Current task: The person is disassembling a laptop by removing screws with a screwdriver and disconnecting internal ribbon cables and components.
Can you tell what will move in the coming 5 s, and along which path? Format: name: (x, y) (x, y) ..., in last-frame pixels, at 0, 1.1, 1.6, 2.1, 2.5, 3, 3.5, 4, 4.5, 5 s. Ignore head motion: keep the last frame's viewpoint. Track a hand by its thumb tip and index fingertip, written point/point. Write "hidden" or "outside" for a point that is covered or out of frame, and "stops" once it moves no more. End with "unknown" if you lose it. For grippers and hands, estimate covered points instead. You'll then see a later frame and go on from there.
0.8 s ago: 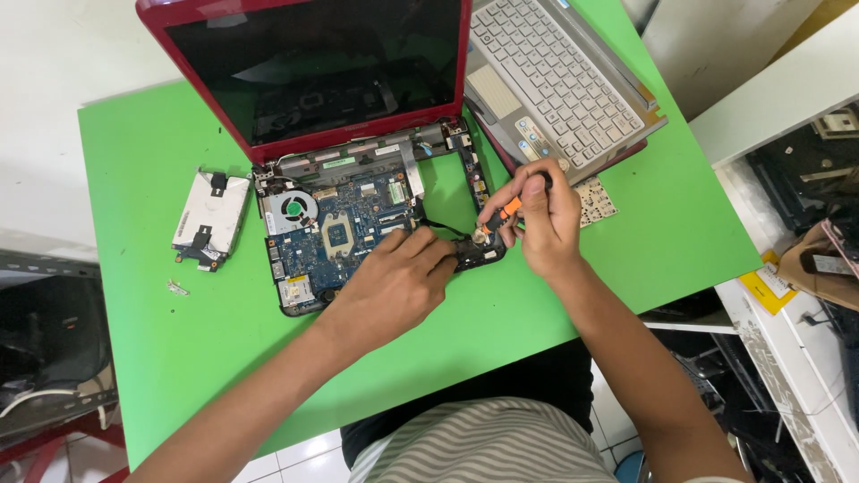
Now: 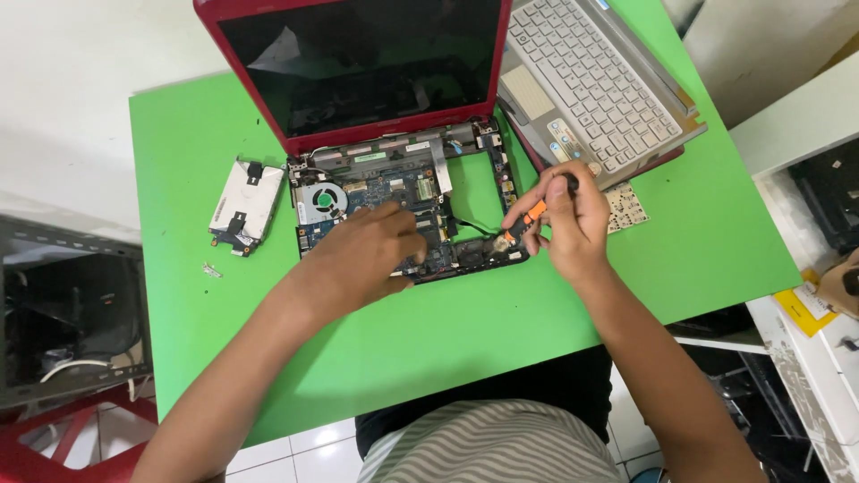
orange and black screwdriver: (533, 213) (492, 215) (503, 211) (505, 210) (512, 206) (519, 210) (516, 242) (508, 242) (502, 243) (496, 243)
small black laptop component: hidden (391, 247) (390, 246) (390, 248) (393, 248) (400, 252) (410, 252) stops
left hand: (405, 284)/(414, 259) (403, 262)/(407, 256) (404, 261)/(411, 255) (403, 264)/(407, 255) (404, 264)/(408, 256) (404, 268)/(412, 251) (411, 269)/(413, 252) stops
right hand: (563, 181)/(542, 189) (503, 191)/(498, 188) (515, 186)/(508, 187) (516, 183)/(512, 186) (525, 179)/(520, 182) (527, 179)/(516, 188) (502, 255)/(486, 239) (502, 269)/(492, 271) (501, 259)/(487, 259) (482, 265)/(476, 251)

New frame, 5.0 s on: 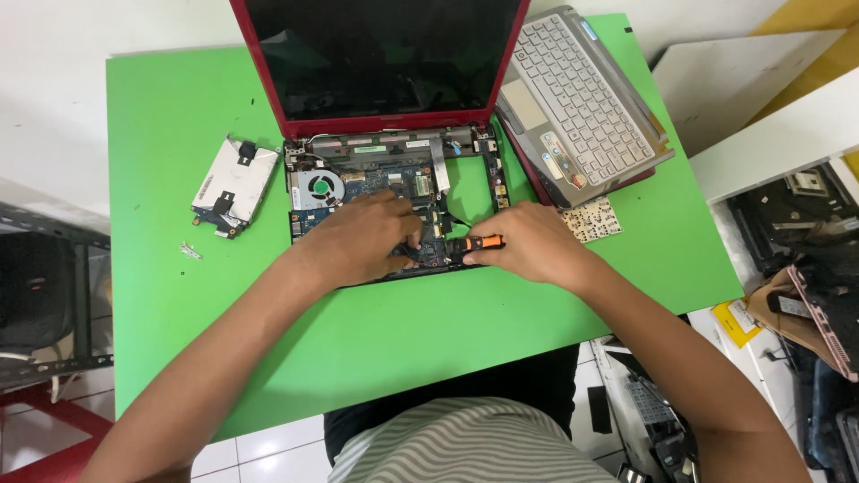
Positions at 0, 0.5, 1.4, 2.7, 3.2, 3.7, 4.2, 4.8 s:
orange and black screwdriver: (489, 241) (477, 242) (485, 234) (493, 240) (494, 239) (487, 243) (515, 235) (605, 141)
small black laptop component: (407, 251) (402, 247) hidden (436, 249) (436, 244) (441, 247) (379, 208) (342, 192)
left hand: (411, 262)/(407, 248) (413, 262)/(407, 248) (449, 276)/(448, 236) (454, 260)/(445, 253) (460, 261)/(449, 252) (461, 261)/(447, 248) (395, 216)/(404, 207) (351, 197)/(359, 186)
right hand: (474, 262)/(468, 248) (468, 260)/(450, 235) (468, 262)/(461, 238) (480, 255)/(466, 232) (481, 260)/(464, 231) (483, 256)/(458, 231) (499, 243)/(486, 240) (624, 106)/(573, 124)

